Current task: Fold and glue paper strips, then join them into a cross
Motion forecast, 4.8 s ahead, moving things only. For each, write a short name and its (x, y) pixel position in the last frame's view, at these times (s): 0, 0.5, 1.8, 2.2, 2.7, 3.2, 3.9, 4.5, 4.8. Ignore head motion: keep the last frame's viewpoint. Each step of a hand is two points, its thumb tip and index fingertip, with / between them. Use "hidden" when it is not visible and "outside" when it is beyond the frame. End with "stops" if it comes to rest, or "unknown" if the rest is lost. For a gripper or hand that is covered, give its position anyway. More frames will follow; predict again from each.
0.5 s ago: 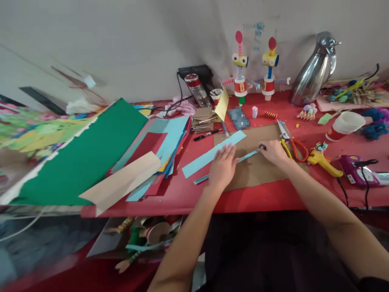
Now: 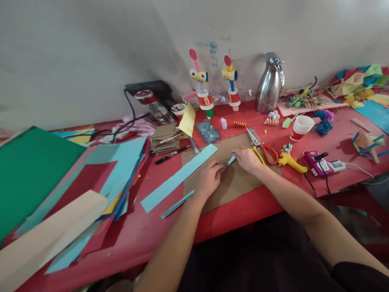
narrow folded light blue paper strip: (204, 186) (198, 185) (196, 187) (196, 186) (196, 186) (194, 188) (196, 186) stops
yellow hot glue gun: (288, 160) (289, 157) (246, 160) (247, 158) (246, 161) (241, 165) (278, 152) (284, 156) (284, 156)
left hand: (218, 169)/(228, 166) (223, 167)/(229, 162) (219, 167)/(228, 164) (220, 167)/(228, 164) (220, 168)/(228, 163) (219, 171)/(226, 164) (220, 167)/(229, 164) (220, 170)/(228, 167) (219, 173)/(225, 173)
right hand: (235, 154)/(231, 155) (299, 166)/(295, 162) (237, 169)/(246, 174) (239, 168)/(249, 173) (237, 170)/(247, 175) (233, 174)/(242, 177) (270, 156)/(269, 146) (236, 166)/(230, 165) (235, 166)/(232, 167)

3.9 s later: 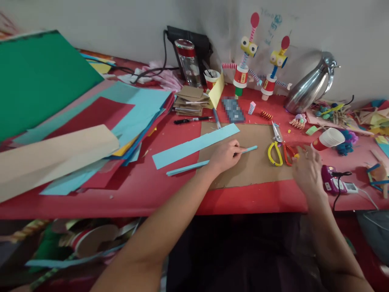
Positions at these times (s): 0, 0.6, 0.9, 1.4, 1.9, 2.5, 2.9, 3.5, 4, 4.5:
narrow folded light blue paper strip: (210, 161) (211, 163) (212, 163) (216, 163) (214, 160) (215, 159) (225, 156) (236, 151) (233, 152) (230, 152)
yellow hot glue gun: (300, 157) (305, 162) (305, 162) (305, 162) (305, 162) (305, 162) (305, 162) (305, 162) (303, 160) (270, 158)
left hand: (239, 151)/(247, 151) (238, 154)/(245, 154) (236, 156)/(240, 159) (235, 156)/(242, 157) (237, 156)/(242, 151) (241, 151)/(241, 154) (235, 152)/(239, 153) (232, 153)/(234, 145) (212, 159)/(215, 153) (219, 156)/(222, 153)
right hand: (293, 158)/(293, 148) (255, 156)/(247, 153) (254, 155)/(249, 155) (262, 156)/(251, 150) (253, 153)/(250, 151) (251, 149)/(247, 149) (257, 143)/(251, 145) (281, 145)/(277, 141) (301, 170)/(306, 162) (260, 165)/(262, 172)

